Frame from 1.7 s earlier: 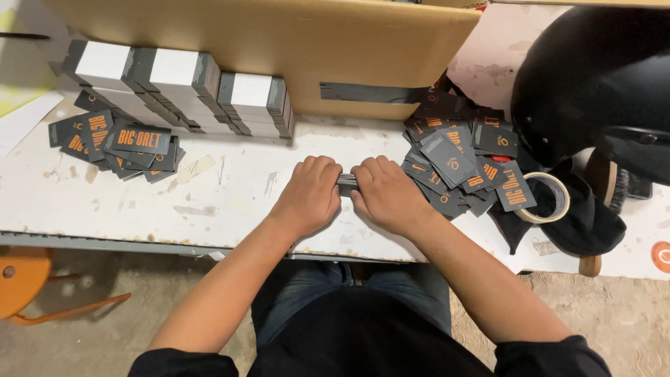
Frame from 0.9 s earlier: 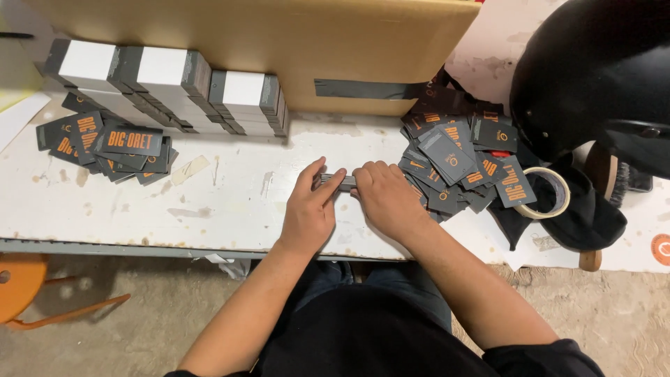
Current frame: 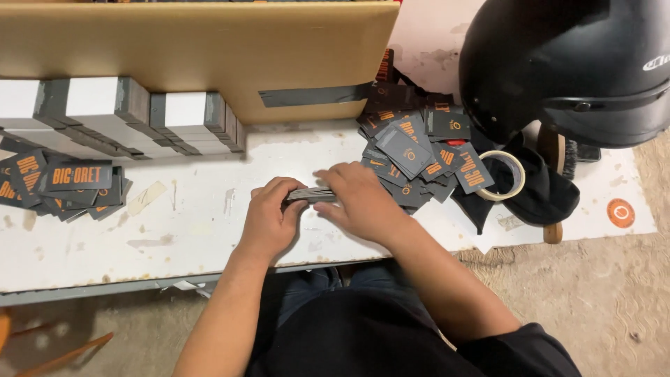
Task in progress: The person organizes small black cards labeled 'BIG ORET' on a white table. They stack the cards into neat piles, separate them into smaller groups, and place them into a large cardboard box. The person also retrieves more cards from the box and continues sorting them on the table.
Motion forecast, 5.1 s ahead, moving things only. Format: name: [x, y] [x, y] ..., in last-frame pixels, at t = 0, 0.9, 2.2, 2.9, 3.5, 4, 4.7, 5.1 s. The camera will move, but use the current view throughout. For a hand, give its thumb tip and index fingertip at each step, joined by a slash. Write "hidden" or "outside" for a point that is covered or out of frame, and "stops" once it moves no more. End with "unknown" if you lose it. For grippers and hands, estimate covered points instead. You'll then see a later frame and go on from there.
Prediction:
stack of black cards: [311, 195] [318, 196] [272, 198] [275, 191] [279, 192] [278, 192] [273, 197] [280, 201]
small bunch of black BIG ORET cards: [405, 149] [419, 131] [294, 202] [306, 188] [314, 193] [335, 173] [372, 176] [333, 191]
left hand: [304, 198]/[305, 192] [314, 206]/[310, 195] [280, 196]/[292, 158] [285, 189]/[274, 153] [294, 187]/[274, 162] [284, 183]/[275, 160] [287, 192]/[270, 164] [297, 194]/[286, 168]
right hand: [314, 205]/[321, 179] [438, 133]/[436, 130] [299, 218]/[299, 209] [311, 222]/[309, 187] [329, 211]/[314, 198] [354, 166]/[350, 174] [356, 185]/[358, 146] [307, 210]/[315, 178]

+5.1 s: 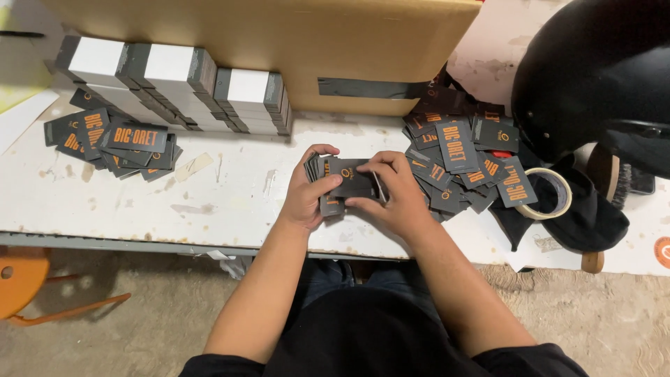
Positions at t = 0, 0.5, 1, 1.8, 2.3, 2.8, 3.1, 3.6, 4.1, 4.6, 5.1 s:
stack of black cards: [323, 185] [322, 180] [322, 184] [326, 188] [322, 186] [321, 180] [341, 200] [346, 201] [348, 207] [348, 211] [343, 204]
small bunch of black BIG ORET cards: [375, 183] [378, 170] [381, 166] [366, 179] [355, 185] hidden hidden hidden hidden hidden hidden
left hand: [342, 181]/[333, 155] [343, 173]/[330, 148] [340, 183]/[338, 151] [332, 190]/[333, 156] [335, 179]/[338, 152] [349, 181]/[322, 139] [365, 209]/[363, 159] [370, 199]/[367, 193] [371, 207]/[365, 195] [360, 185]/[360, 185] [348, 174]/[345, 179]
right hand: [348, 198]/[361, 168] [357, 170]/[365, 162] [361, 167]/[366, 168] [332, 200]/[362, 173] [360, 170]/[358, 168] [345, 205]/[352, 155] [334, 256]/[345, 166] [332, 241]/[365, 150] [332, 243]/[371, 158] [335, 244]/[368, 163] [331, 241]/[372, 149]

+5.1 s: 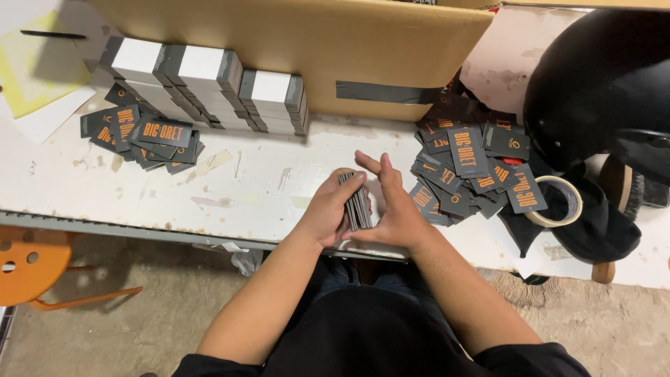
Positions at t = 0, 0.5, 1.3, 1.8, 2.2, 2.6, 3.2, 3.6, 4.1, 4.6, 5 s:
stack of black cards: [356, 201] [343, 188] [344, 183] [341, 188] [342, 189] [336, 193] [357, 172] [355, 175] [339, 182] [353, 182] [349, 181]
handful of black BIG ORET cards: hidden hidden hidden hidden hidden hidden [251, 186] [107, 128] [256, 194] [300, 195] [243, 193]
left hand: [362, 172]/[359, 178] [334, 165]/[333, 165] [333, 162]/[338, 151] [346, 176]/[342, 154] [353, 193]/[343, 152] [342, 197]/[334, 151] [247, 179]/[242, 157] [103, 116]/[93, 121] [243, 172]/[241, 162] [312, 203]/[312, 158] [241, 194]/[234, 163]
right hand: [343, 237]/[387, 149] [346, 207]/[363, 185] [358, 197]/[352, 178] [353, 201]/[353, 178] [353, 204]/[353, 185] [344, 208]/[349, 190] [366, 177]/[357, 173] [365, 180]/[356, 177] [353, 190]/[345, 187] [364, 194]/[358, 188] [356, 192]/[352, 191]

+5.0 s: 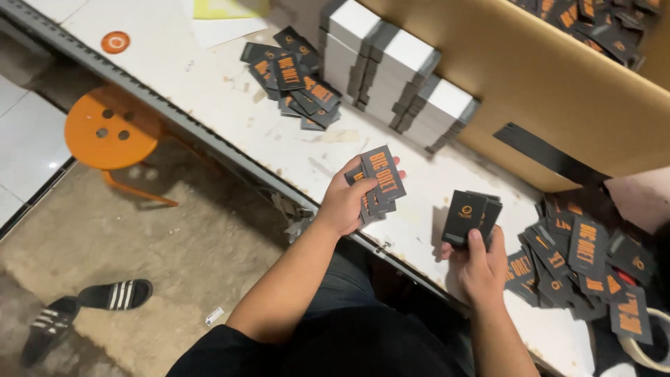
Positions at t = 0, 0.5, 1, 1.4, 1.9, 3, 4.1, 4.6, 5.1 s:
stack of black cards: [471, 219] [387, 181] [389, 177] [397, 176] [403, 175] [418, 204] [473, 226] [472, 229] [506, 240]
handful of black BIG ORET cards: [378, 182] [355, 187] [365, 200] [367, 196] [313, 103] [318, 91] stops
left hand: [378, 183]/[384, 152] [356, 183]/[355, 163] [371, 186]/[377, 168] [376, 181]/[380, 152] [308, 86]/[297, 75] [427, 184]/[426, 170] [481, 219]/[483, 198] [486, 222]/[486, 197] [541, 246]/[506, 201]
right hand: [475, 233]/[468, 229] [396, 185]/[395, 183] [387, 189]/[392, 187] [392, 190]/[398, 180] [408, 181]/[409, 176] [407, 228]/[424, 198] [469, 245]/[481, 229] [461, 257]/[475, 229] [487, 256]/[504, 250]

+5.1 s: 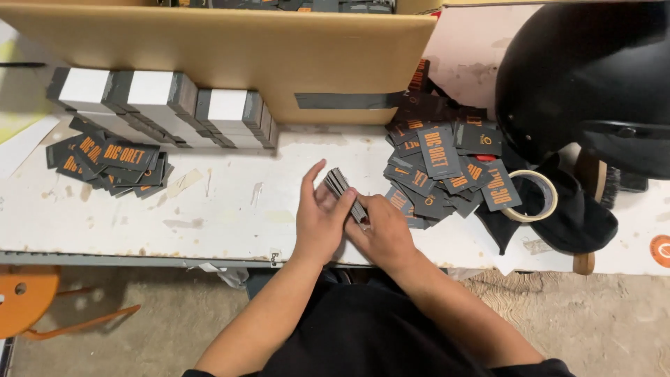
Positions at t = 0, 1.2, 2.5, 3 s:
stack of black cards: [347, 195] [334, 259] [403, 255] [377, 236]
left hand: [359, 190]/[326, 162] [342, 253]/[311, 198] [399, 252]/[366, 196] [388, 223]/[382, 201]
right hand: [349, 215]/[359, 201] [321, 293]/[329, 210] [388, 290]/[425, 205] [365, 269]/[393, 183]

